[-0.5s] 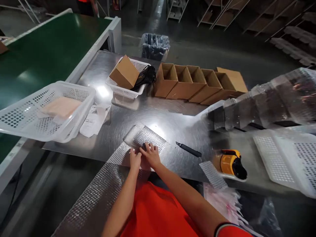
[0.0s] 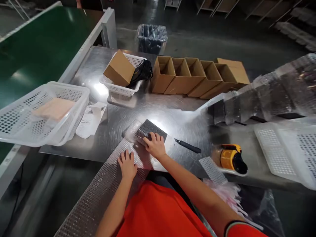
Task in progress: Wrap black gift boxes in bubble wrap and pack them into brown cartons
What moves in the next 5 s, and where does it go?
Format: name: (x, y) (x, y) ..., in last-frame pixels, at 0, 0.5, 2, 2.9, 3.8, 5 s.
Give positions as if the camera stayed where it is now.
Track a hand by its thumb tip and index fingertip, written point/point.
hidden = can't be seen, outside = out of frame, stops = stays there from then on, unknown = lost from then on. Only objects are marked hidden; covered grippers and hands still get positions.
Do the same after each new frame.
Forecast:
black gift box: (151, 134) (151, 127) (150, 135) stops
bubble wrap sheet: (139, 140) (145, 129) (144, 139) stops
long bubble wrap strip: (96, 194) (114, 175) (109, 191) (135, 165) (110, 194) (107, 203)
black utility knife: (188, 146) (188, 146) (188, 146) (190, 145) (133, 147) (188, 141)
left hand: (135, 164)/(134, 153) (149, 130)/(145, 134) (133, 149)/(129, 144) (128, 158)/(128, 147) (126, 160)/(125, 145) (116, 172)/(114, 166)
right hand: (147, 144)/(144, 140) (153, 138)/(152, 127) (141, 146)/(139, 143) (191, 146)/(187, 138) (133, 148)/(133, 147) (187, 142)/(188, 136)

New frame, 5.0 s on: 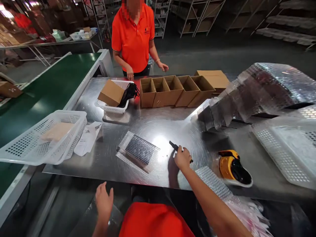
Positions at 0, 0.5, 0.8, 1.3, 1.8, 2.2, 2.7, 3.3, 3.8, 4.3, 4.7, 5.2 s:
black gift box: (140, 150) (141, 148) (143, 147) (145, 140) (142, 135) (144, 136) (145, 136) (149, 138) (150, 138) (148, 139) (147, 139) (145, 140)
bubble wrap sheet: (138, 153) (137, 151) (139, 152) (143, 143) (144, 147) (142, 141) (140, 152) (143, 153) (145, 152) (144, 151) stops
right hand: (176, 152)/(178, 145) (133, 155)/(130, 146) (136, 153)/(132, 142) (144, 142)/(139, 128) (143, 139)/(141, 128) (143, 139)/(141, 127) (144, 142)/(140, 133) (147, 129)/(144, 128) (151, 124)/(150, 127) (151, 123)/(149, 125) (149, 125)/(148, 127) (147, 144)/(142, 141)

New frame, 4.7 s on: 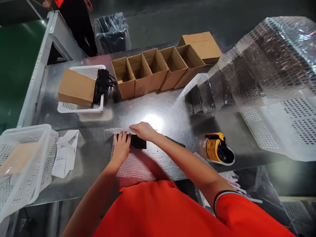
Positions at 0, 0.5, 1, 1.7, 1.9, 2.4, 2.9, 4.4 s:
black gift box: (133, 141) (131, 143) (130, 144) (128, 141) (127, 141) (127, 141) (129, 139) (118, 150)
bubble wrap sheet: (131, 158) (130, 156) (130, 157) (127, 157) (125, 158) (126, 147) (127, 141) (118, 151)
left hand: (127, 146)/(130, 135) (125, 155)/(128, 148) (125, 150)/(129, 143) (120, 164)/(120, 156) unknown
right hand: (132, 130)/(131, 131) (133, 151)/(128, 146) (130, 150)/(127, 144) (130, 148)/(125, 133) (130, 148)/(125, 133) (129, 149)/(125, 138) (129, 142)/(127, 142) (134, 150)/(137, 151)

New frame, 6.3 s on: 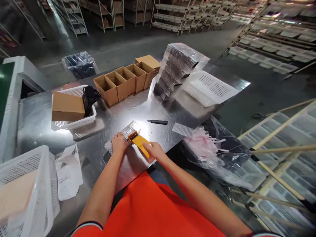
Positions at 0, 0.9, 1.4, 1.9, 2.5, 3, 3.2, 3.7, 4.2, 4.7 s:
black gift box: (124, 138) (142, 152) (142, 151) (141, 154) (139, 157) (139, 155) (139, 155) (137, 155) (142, 152) (144, 153)
bubble wrap sheet: (123, 138) (141, 152) (140, 152) (139, 154) (139, 157) (139, 155) (139, 155) (137, 155) (142, 152) (144, 153)
yellow tape dispenser: (141, 144) (161, 167) (169, 180) (176, 192) (153, 159) (140, 159) (139, 159) (160, 196) (150, 178) (152, 175)
left hand: (126, 141)/(121, 135) (143, 158)/(143, 145) (144, 158)/(143, 145) (142, 159)/(142, 146) (138, 163)/(135, 155) (133, 161)/(125, 151) (134, 163)/(128, 155) (136, 165)/(130, 147) (146, 160)/(140, 140) (148, 160)/(144, 140)
right hand: (142, 143)/(143, 149) (159, 160)/(161, 166) unknown

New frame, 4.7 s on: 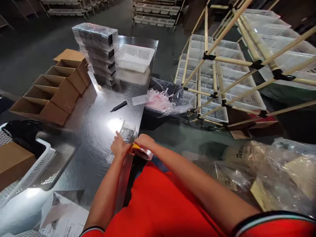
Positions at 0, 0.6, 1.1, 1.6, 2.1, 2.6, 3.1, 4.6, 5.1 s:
black gift box: (123, 141) (121, 127) (119, 117) (118, 113) (119, 109) (119, 99) (119, 92) hidden (108, 99)
bubble wrap sheet: (123, 141) (122, 128) (120, 118) (117, 113) (118, 110) (118, 100) (119, 92) hidden (108, 100)
yellow tape dispenser: (140, 151) (137, 116) (138, 81) stops
right hand: (138, 144)/(140, 146) (141, 126)/(138, 121) (138, 83)/(138, 84) (116, 105)/(109, 108) (118, 104)/(118, 107) unknown

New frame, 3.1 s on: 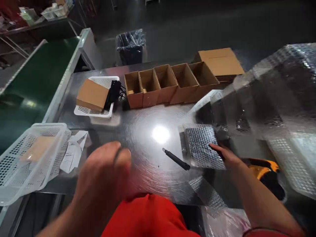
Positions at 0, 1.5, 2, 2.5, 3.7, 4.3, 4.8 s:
black gift box: (203, 147) hidden (181, 136) (174, 139) (99, 171) (103, 170) (108, 171)
bubble wrap sheet: (202, 147) hidden (179, 137) (173, 140) (99, 171) (103, 170) (108, 171)
brown carton: (92, 95) hidden hidden (117, 175) (107, 188) (107, 188) (108, 185)

